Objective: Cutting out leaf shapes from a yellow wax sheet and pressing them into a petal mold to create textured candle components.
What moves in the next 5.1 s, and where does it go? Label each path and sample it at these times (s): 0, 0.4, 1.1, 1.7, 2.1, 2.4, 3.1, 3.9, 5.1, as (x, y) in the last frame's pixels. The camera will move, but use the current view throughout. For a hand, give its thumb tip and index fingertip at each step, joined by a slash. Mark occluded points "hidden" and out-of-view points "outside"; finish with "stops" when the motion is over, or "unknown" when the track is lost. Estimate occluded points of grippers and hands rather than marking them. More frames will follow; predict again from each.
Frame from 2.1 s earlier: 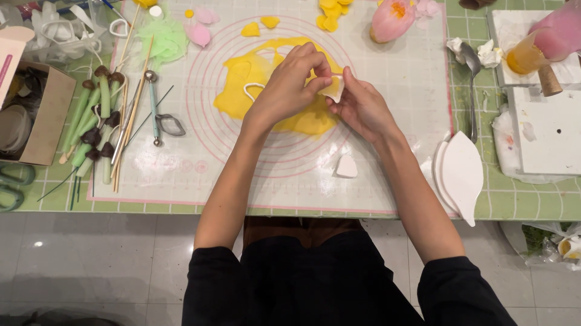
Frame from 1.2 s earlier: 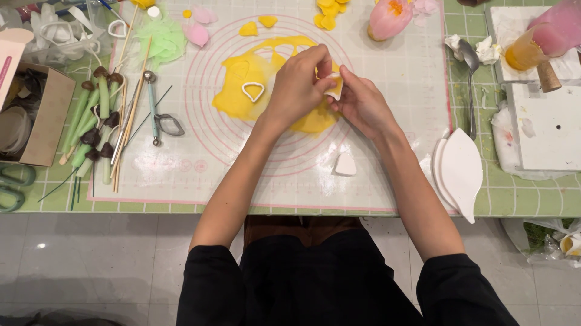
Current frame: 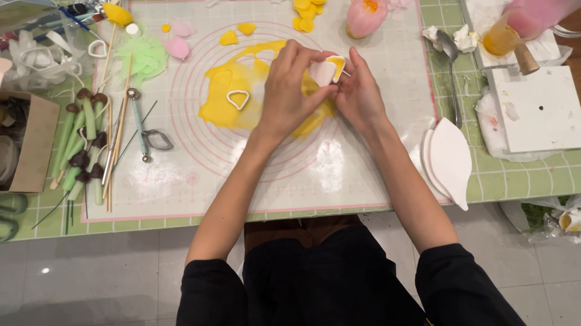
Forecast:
white concave petal mold half: (337, 67) (330, 74) (330, 61) (323, 68) (322, 69) (325, 66) (337, 64) (331, 67) (334, 71)
white convex petal mold half: (323, 72) (323, 73) (329, 66) (323, 73) (323, 73) (325, 71) (333, 67) (324, 67) (336, 142)
left hand: (334, 90)/(323, 59) (334, 92)/(321, 62) (336, 85)/(317, 42) (318, 72)/(322, 64) (317, 73)/(321, 66) (320, 70)/(321, 60) (331, 78)/(324, 66) (331, 84)/(326, 49) (316, 66)/(320, 53)
right hand: (356, 51)/(325, 55) (349, 55)/(317, 62) (334, 65)/(321, 51) (325, 72)/(316, 65) (324, 72)/(315, 67) (328, 70)/(317, 62) (342, 65)/(322, 56) (345, 59)/(326, 50) (351, 65)/(339, 63)

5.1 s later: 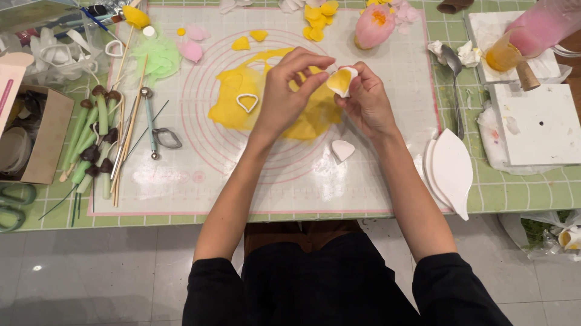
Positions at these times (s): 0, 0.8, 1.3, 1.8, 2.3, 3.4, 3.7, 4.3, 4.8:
white petal-shaped outline cutter: (247, 103) (247, 103) (247, 103) (247, 103) (247, 103) (248, 99) (258, 92) (320, 72) (321, 74)
white concave petal mold half: (342, 81) (339, 84) (339, 84) (337, 87) (339, 87) (367, 63) (372, 64) (359, 67) (349, 69)
thin yellow wax petal: (340, 81) (335, 84) (333, 84) (331, 88) (322, 87) (287, 29) stops
left hand: (326, 75)/(330, 63) (327, 83)/(333, 73) (319, 80)/(324, 74) (321, 86)/(322, 81) (314, 82)/(312, 82) (255, 112)/(252, 91) (259, 101)/(260, 80) (318, 82)/(321, 54) (317, 77)/(316, 59)
right hand: (359, 76)/(348, 74) (349, 79)/(341, 77) (346, 81)/(341, 75) (342, 86)/(338, 76) (341, 88)/(335, 75) (380, 53)/(370, 41) (385, 50)/(374, 45) (341, 77)/(332, 66) (334, 82)/(326, 67)

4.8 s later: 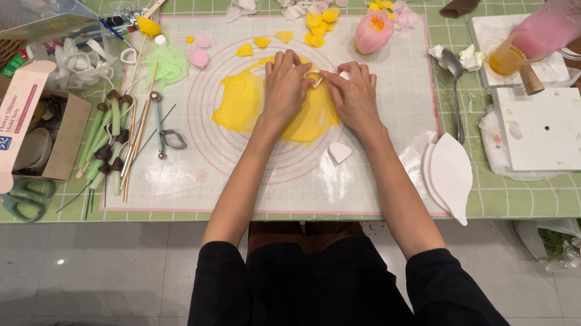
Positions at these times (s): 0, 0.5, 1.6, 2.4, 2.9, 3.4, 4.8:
white petal-shaped outline cutter: (313, 80) (315, 78) (325, 82) (317, 81) (315, 75) (325, 76) (343, 132)
white concave petal mold half: (344, 75) (345, 75) hidden (357, 79) (357, 81) (350, 82) (376, 78)
thin yellow wax petal: hidden hidden hidden hidden hidden (330, 75) (371, 51)
left hand: (313, 83)/(312, 66) (317, 87)/(310, 75) (316, 90)/(318, 79) (314, 94)/(315, 78) (313, 86)/(317, 71) (329, 76)/(330, 67) (351, 120)/(357, 112)
right hand: (330, 88)/(321, 74) (333, 88)/(322, 78) (334, 87)/(323, 81) (369, 66)/(359, 52) (366, 67)/(357, 51) (335, 84)/(334, 65) (381, 61)/(374, 60)

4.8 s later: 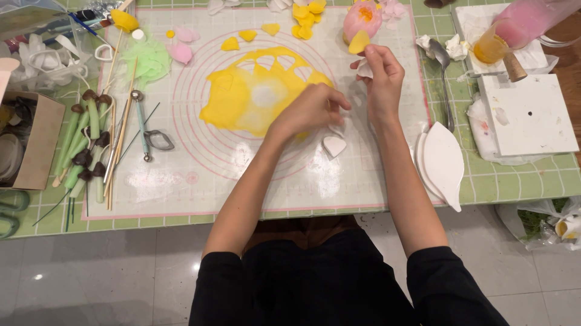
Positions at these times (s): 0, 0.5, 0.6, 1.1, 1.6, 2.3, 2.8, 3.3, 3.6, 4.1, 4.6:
white concave petal mold half: (365, 69) (344, 72) (342, 72) (329, 76) (328, 77) (327, 82) (358, 63) (349, 66) (343, 69) (342, 72) (341, 61)
white convex petal mold half: (334, 146) (334, 146) (334, 146) (334, 146) (334, 146) (334, 146) (336, 148) (331, 72) (333, 73) (335, 75) (340, 65)
thin yellow wax petal: (360, 42) (330, 55) (327, 64) (327, 80) (327, 81) (327, 84) (357, 62) (349, 66) hidden hidden hidden
left hand: (341, 112)/(346, 103) (323, 57)/(324, 59) (321, 60)/(322, 62) (328, 78)/(319, 79) (328, 76)/(316, 77) (327, 76)/(313, 75) (339, 147)/(341, 123) (342, 89)/(335, 58) (343, 90)/(338, 59) (343, 92)/(342, 61) (342, 70)/(338, 49)
right hand: (369, 51)/(362, 50) (356, 58)/(338, 50) (358, 56)/(336, 41) (341, 67)/(322, 65) (339, 69)/(321, 64) (336, 71)/(320, 68) (375, 54)/(355, 47) (369, 57)/(345, 51) (359, 59)/(335, 55) (356, 59)/(331, 57) (348, 64)/(334, 53)

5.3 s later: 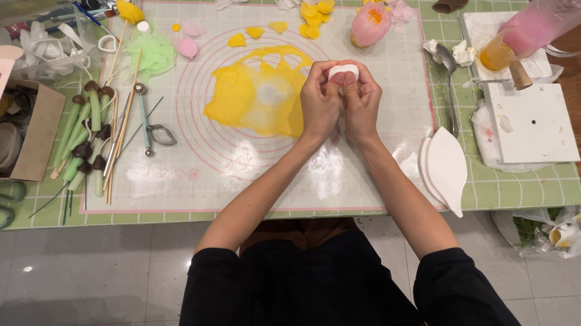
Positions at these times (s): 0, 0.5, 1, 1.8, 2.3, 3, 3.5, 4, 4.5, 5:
white concave petal mold half: (343, 70) (342, 70) (352, 70) (364, 59) (366, 62) (353, 69) (351, 77) (352, 78) stops
white convex petal mold half: (343, 73) (342, 74) (349, 75) (340, 91) (341, 172) stops
thin yellow wax petal: hidden hidden hidden (365, 60) (367, 63) (353, 69) (352, 77) (353, 79) (354, 78) (354, 89)
left hand: (340, 72)/(338, 65) (339, 72)/(337, 66) (358, 89)/(355, 57) (338, 106)/(337, 79) (349, 99)/(350, 97) (341, 71)/(341, 57) (338, 71)/(342, 62) (334, 69)/(341, 63) (340, 71)/(347, 59) (344, 87)/(358, 77)
right hand: (350, 72)/(338, 65) (349, 71)/(338, 65) (364, 63)/(350, 50) (381, 58)/(359, 49) (390, 62)/(361, 56) (369, 65)/(348, 51) (377, 65)/(350, 59) (377, 66)/(354, 63) (376, 66)/(357, 63) (374, 64)/(357, 72)

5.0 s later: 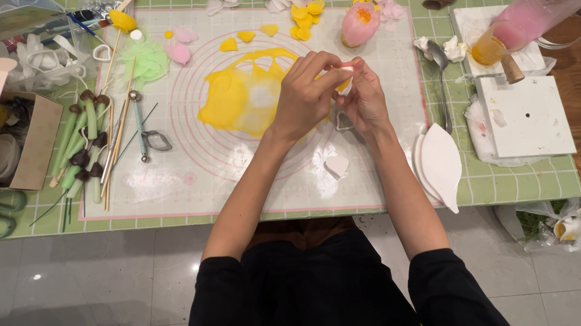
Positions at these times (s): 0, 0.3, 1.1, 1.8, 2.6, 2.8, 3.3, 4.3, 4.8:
white petal-shaped outline cutter: (344, 121) (344, 121) (344, 121) (344, 119) (281, 82) (280, 81) (280, 84) (279, 85) (280, 78)
white concave petal mold half: (345, 79) (342, 83) (360, 76) (367, 75) (336, 87) (337, 88) (337, 88) (343, 85) (344, 81)
thin yellow wax petal: (343, 84) (336, 87) (247, 18) (242, 24) stops
left hand: (335, 84)/(347, 73) (334, 77)/(332, 74) (235, 11)/outside (330, 128)/(338, 115) (279, 90)/(273, 62) (279, 91)/(273, 66) (274, 88)/(279, 71) (272, 88)/(277, 83) (277, 80)/(274, 86)
right hand: (364, 61)/(348, 70) (358, 62)/(339, 70) (379, 53)/(354, 54) (384, 53)/(363, 54) (320, 80)/(316, 75) (319, 80)/(316, 77) (320, 80)/(316, 76) (327, 75)/(324, 70) (328, 74)/(325, 68)

